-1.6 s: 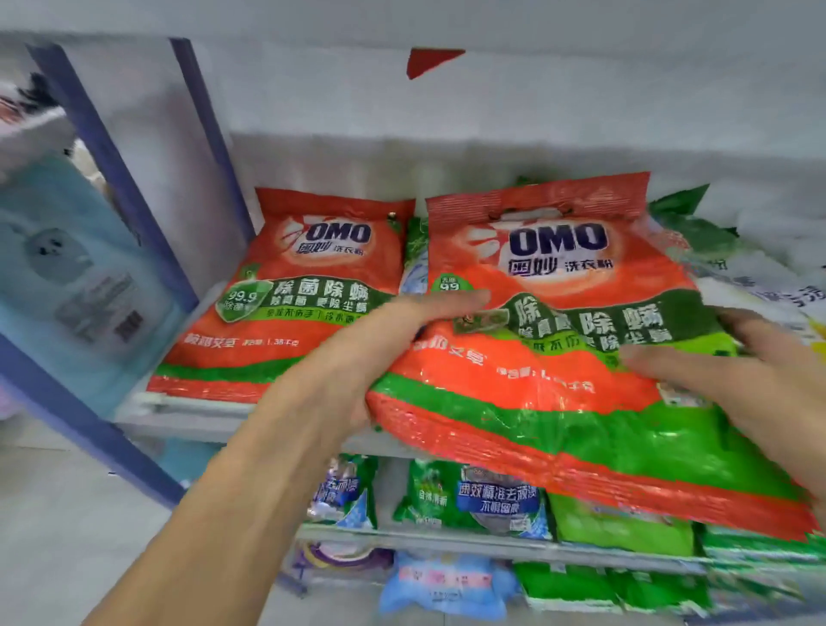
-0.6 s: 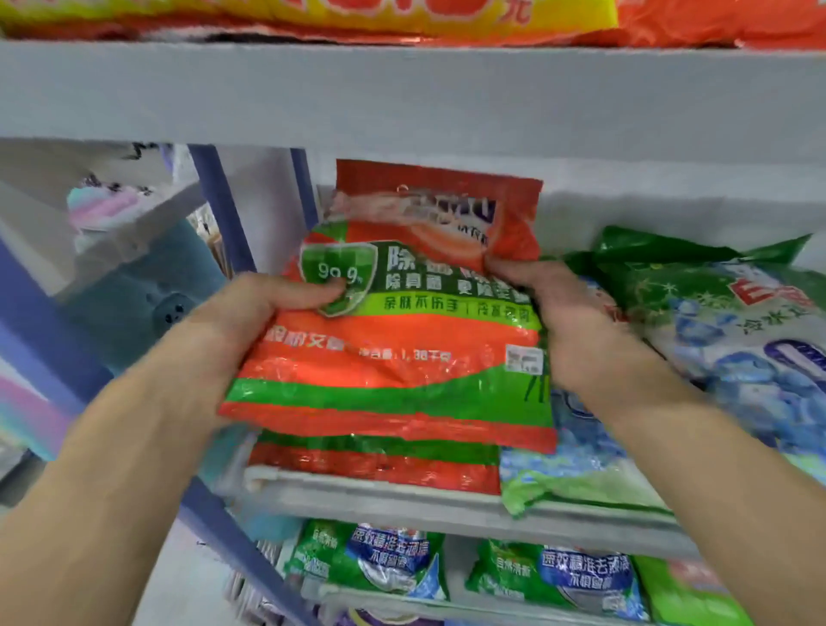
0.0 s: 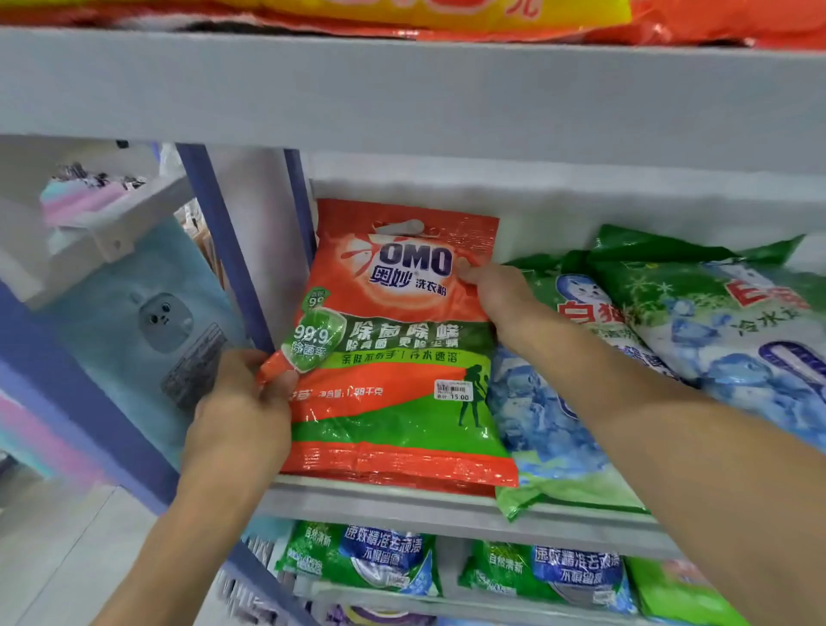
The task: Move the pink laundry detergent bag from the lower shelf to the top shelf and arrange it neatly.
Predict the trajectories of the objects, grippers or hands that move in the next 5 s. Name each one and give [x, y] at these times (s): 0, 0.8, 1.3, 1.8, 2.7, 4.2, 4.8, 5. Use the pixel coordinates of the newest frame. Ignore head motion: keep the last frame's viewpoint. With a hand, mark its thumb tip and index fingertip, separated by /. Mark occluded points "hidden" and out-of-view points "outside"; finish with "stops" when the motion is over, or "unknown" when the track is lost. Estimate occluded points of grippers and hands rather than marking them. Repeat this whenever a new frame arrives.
red and green OMO detergent bag: [391, 346] [376, 344] [366, 342] stops
green and white Baimao detergent bag: [749, 348] [749, 348] [749, 348] [813, 378] [701, 368] [624, 366] stops
left hand: [287, 372]/[268, 365] [461, 408]/[461, 358] [654, 415]/[642, 411] outside/[743, 376] [696, 339]/[608, 328] outside outside outside
right hand: [450, 265]/[445, 270] [467, 304]/[478, 315] outside outside [779, 364]/[765, 353] outside outside outside

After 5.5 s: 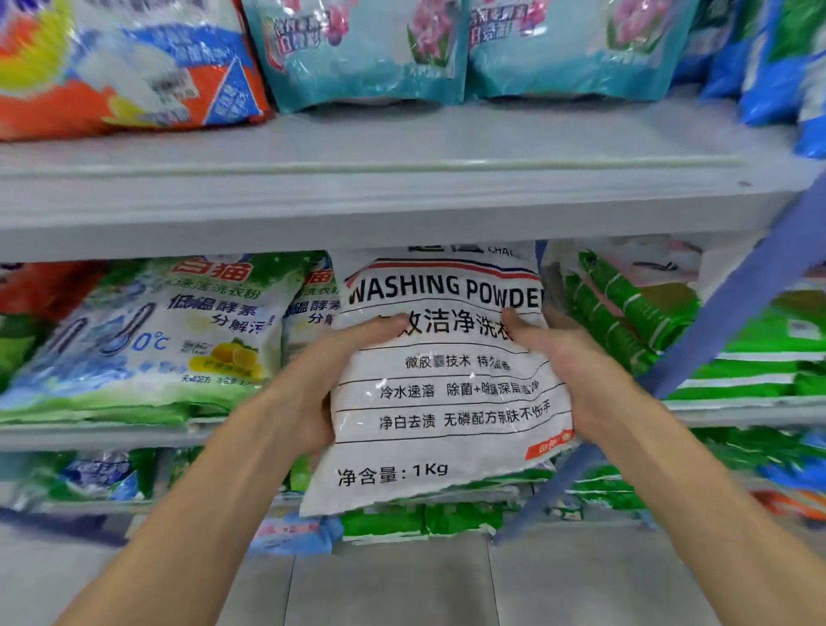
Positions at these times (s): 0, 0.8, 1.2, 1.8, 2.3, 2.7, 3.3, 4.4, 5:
white washing powder bag: [441, 361] hidden hidden hidden hidden hidden hidden hidden outside

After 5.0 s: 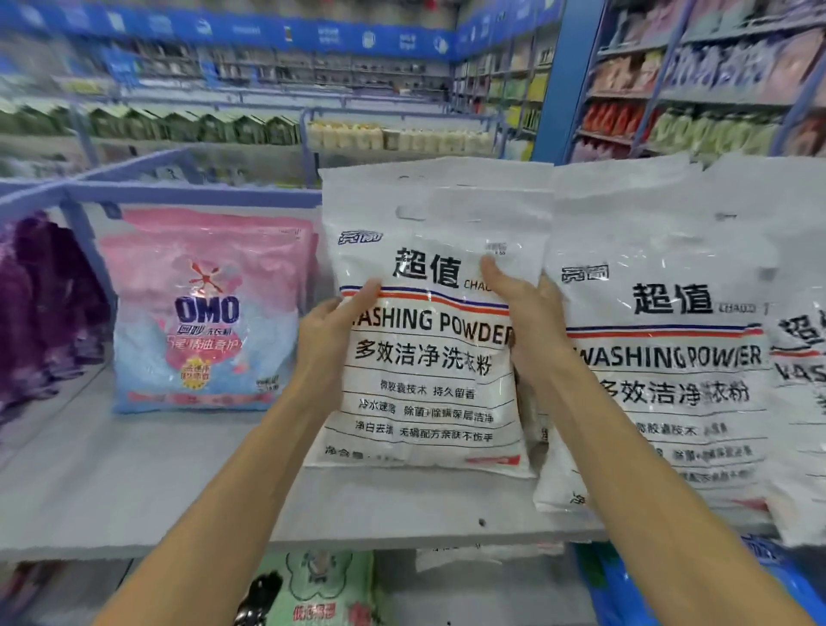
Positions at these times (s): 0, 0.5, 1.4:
left hand: [385, 278]/[380, 295] [370, 277]/[352, 291] [402, 440]/[344, 359]
right hand: [477, 260]/[489, 259] [492, 242]/[493, 243] [437, 404]/[489, 357]

